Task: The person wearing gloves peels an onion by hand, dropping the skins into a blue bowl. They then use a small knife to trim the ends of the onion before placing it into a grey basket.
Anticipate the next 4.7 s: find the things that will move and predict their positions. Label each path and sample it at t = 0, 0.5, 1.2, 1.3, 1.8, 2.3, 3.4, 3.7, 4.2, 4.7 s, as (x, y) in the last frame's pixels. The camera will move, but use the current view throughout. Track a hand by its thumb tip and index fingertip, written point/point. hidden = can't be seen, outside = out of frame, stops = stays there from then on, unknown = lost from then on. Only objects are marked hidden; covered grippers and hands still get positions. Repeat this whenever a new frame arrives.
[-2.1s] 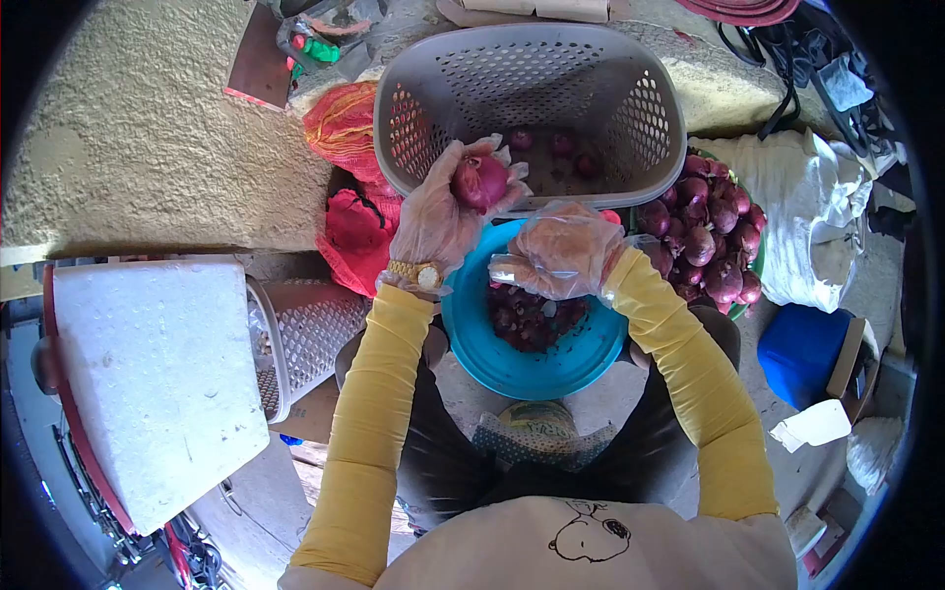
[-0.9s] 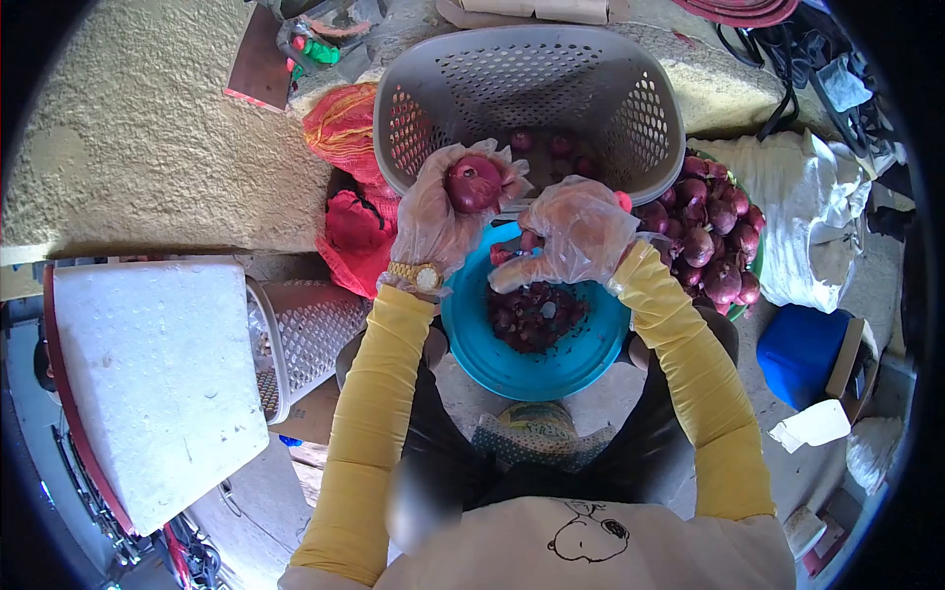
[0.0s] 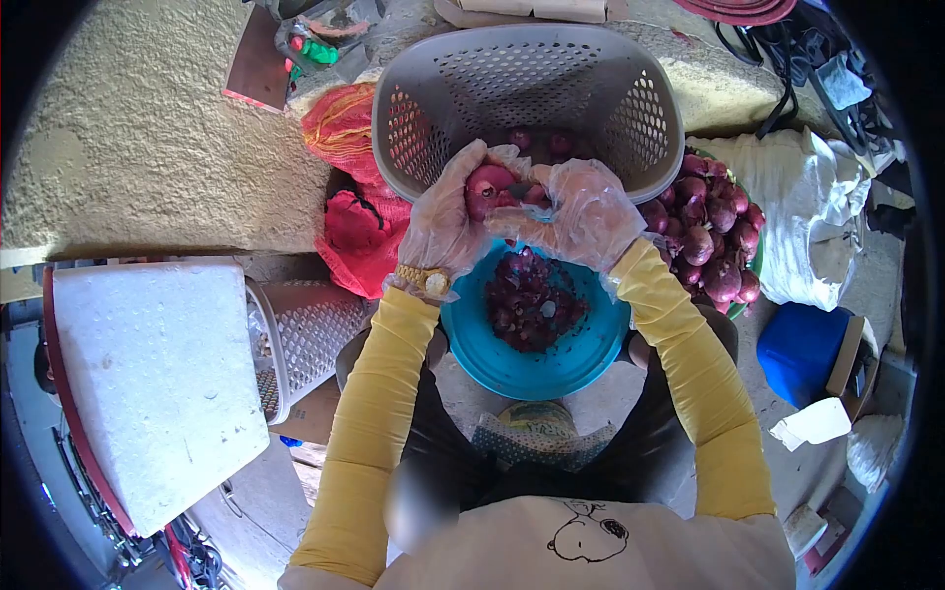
right hand: (495, 236)/(507, 164) (497, 223)/(505, 164) (497, 228)/(527, 188) (502, 225)/(528, 179) (499, 217)/(503, 157) (504, 219)/(508, 158) (500, 226)/(520, 171) (501, 218)/(505, 158) (502, 217)/(515, 171) (499, 217)/(509, 168)

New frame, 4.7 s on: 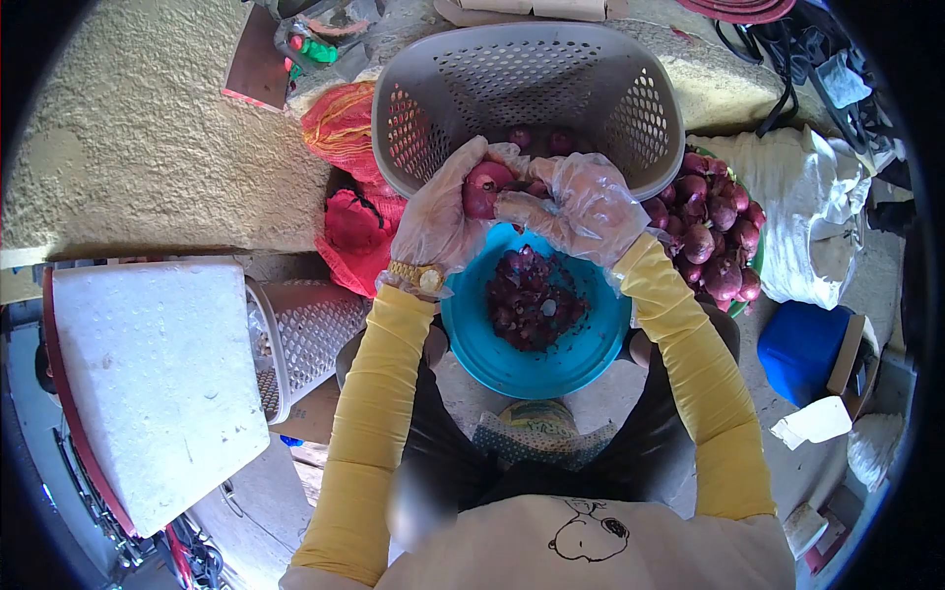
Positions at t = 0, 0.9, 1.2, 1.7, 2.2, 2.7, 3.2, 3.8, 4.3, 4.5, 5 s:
small knife with pink handle: (536, 189) (539, 193) (541, 207) (538, 190) (540, 191) (540, 211) (539, 189) (539, 194) (537, 201) (537, 192) (535, 202)
right hand: (499, 215)/(509, 166) (507, 217)/(517, 175) (507, 230)/(531, 201) (509, 229)/(521, 169) (504, 212)/(512, 170) (508, 235)/(531, 203) (510, 218)/(537, 176) (514, 219)/(531, 188) (507, 232)/(529, 200) (502, 228)/(516, 173) (511, 229)/(524, 193)

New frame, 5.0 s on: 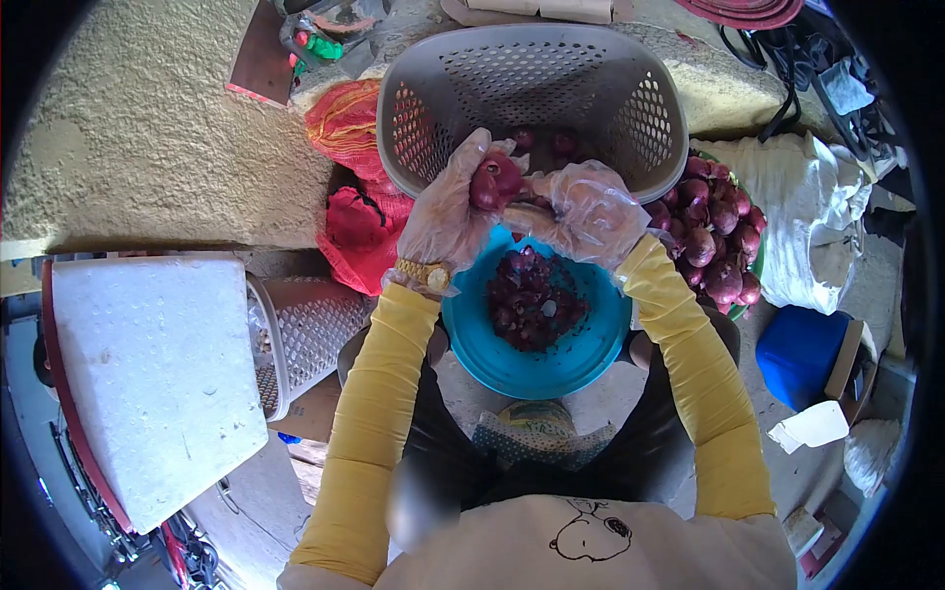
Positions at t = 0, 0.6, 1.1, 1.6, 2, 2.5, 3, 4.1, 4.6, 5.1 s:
red onion: (495, 181) (476, 180) (472, 178) (461, 168) (487, 180) (500, 183) stops
small knife with pink handle: (540, 202) (539, 255) (538, 242) (538, 259) (540, 194) (543, 188) (544, 188) (540, 204) (544, 190) (543, 189)
left hand: (474, 137)/(503, 143) (451, 137)/(490, 149) (450, 141)/(479, 147) (435, 136)/(469, 132) (457, 136)/(497, 143) (480, 144)/(516, 152) (478, 143)/(512, 151) (467, 140)/(505, 149) (480, 141)/(525, 155) (476, 141)/(520, 155)
right hand: (516, 229)/(529, 193) (503, 300)/(526, 266) (505, 288)/(524, 254) (512, 305)/(537, 267) (499, 238)/(526, 185) (504, 223)/(520, 163) (508, 216)/(517, 166) (502, 240)/(532, 197) (506, 222)/(523, 175) (509, 211)/(520, 176)

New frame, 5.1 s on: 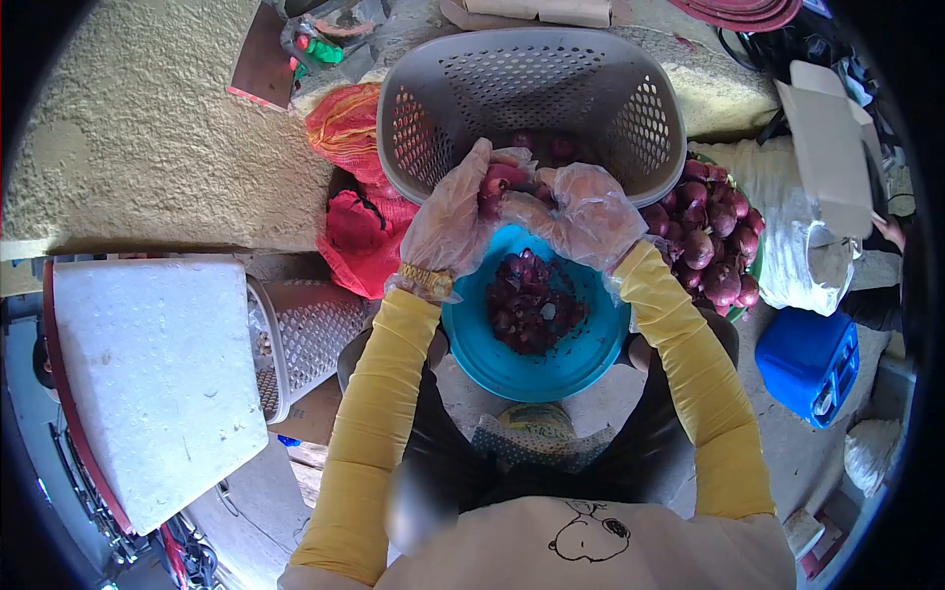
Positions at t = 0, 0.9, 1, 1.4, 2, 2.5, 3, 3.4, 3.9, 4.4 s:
red onion: (501, 186) (499, 195) (485, 189) (490, 186) (494, 187) (496, 195) (476, 183) (479, 179) (500, 203) (487, 193)
small knife with pink handle: (542, 193) (541, 222) (532, 240) (539, 192) (540, 190) (534, 221) (530, 263) (526, 240) (544, 205) (536, 237)
left hand: (475, 145)/(519, 159) (473, 150)/(514, 166) (460, 146)/(505, 158) (458, 144)/(501, 154) (473, 147)/(517, 157) (474, 158)/(497, 161) (442, 145)/(484, 152) (449, 140)/(490, 151) (492, 157)/(521, 171) (461, 143)/(506, 165)
right hand: (508, 215)/(519, 180) (508, 245)/(540, 223) (501, 266)/(532, 240) (507, 233)/(547, 178) (506, 218)/(534, 176) (501, 242)/(527, 217) (502, 297)/(540, 275) (504, 295)/(529, 248) (507, 257)/(519, 185) (508, 272)/(538, 237)

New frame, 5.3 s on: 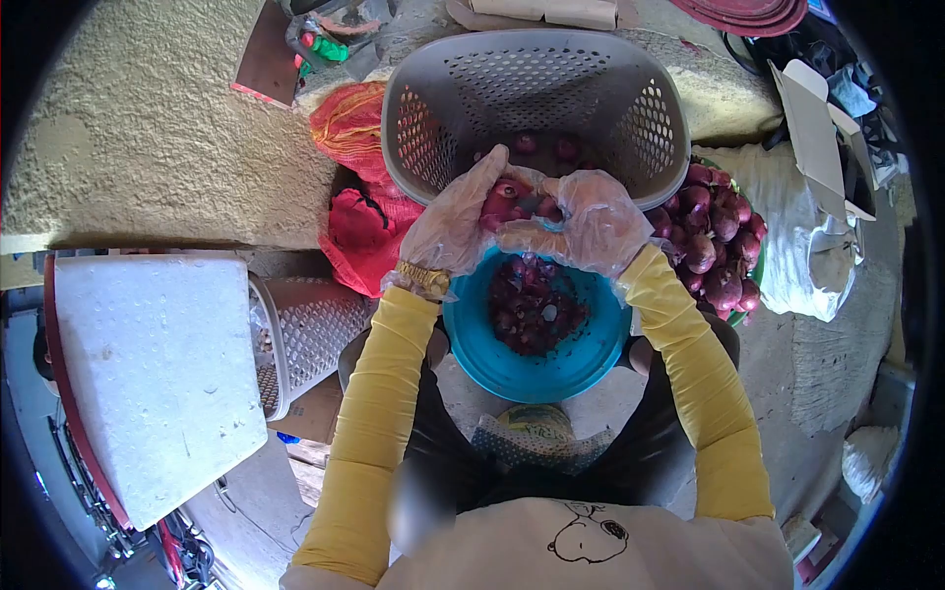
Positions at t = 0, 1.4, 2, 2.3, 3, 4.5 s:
left hand: (510, 189)/(524, 181) (489, 154)/(526, 173) stops
right hand: (510, 250)/(513, 167) (512, 238)/(509, 165) (516, 223)/(533, 216) (515, 248)/(532, 219) (514, 235)/(511, 171) (514, 239)/(533, 210)

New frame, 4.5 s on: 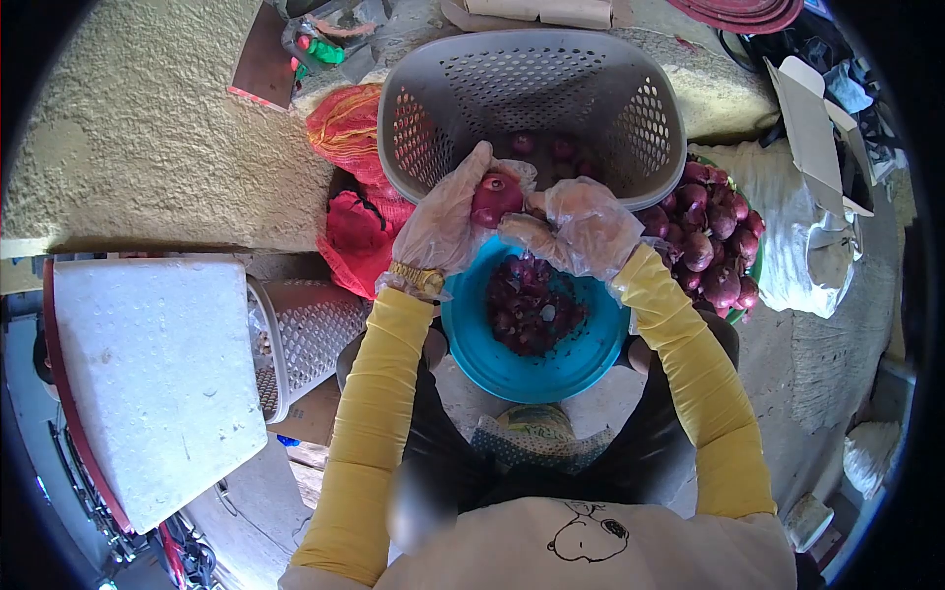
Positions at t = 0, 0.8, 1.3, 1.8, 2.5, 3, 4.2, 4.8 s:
red onion: (496, 199) (502, 205) (501, 205) (490, 199) (498, 200) (492, 197) (477, 186) (494, 194)
small knife with pink handle: (540, 215) (543, 211) (543, 217) (535, 229) (541, 206) (535, 253) (526, 266) (541, 199)
left hand: (480, 154)/(513, 174) (485, 165)/(505, 179) (491, 161)/(515, 183) (471, 149)/(507, 174) (486, 157)/(519, 181) (459, 144)/(503, 166) (454, 149)/(496, 158) (475, 152)/(516, 167)
right hand: (510, 239)/(529, 210) (508, 244)/(513, 170) (512, 238)/(535, 209) (501, 264)/(529, 220) (509, 226)/(531, 199) (501, 274)/(540, 252) (508, 314)/(530, 260) (500, 257)/(543, 192)

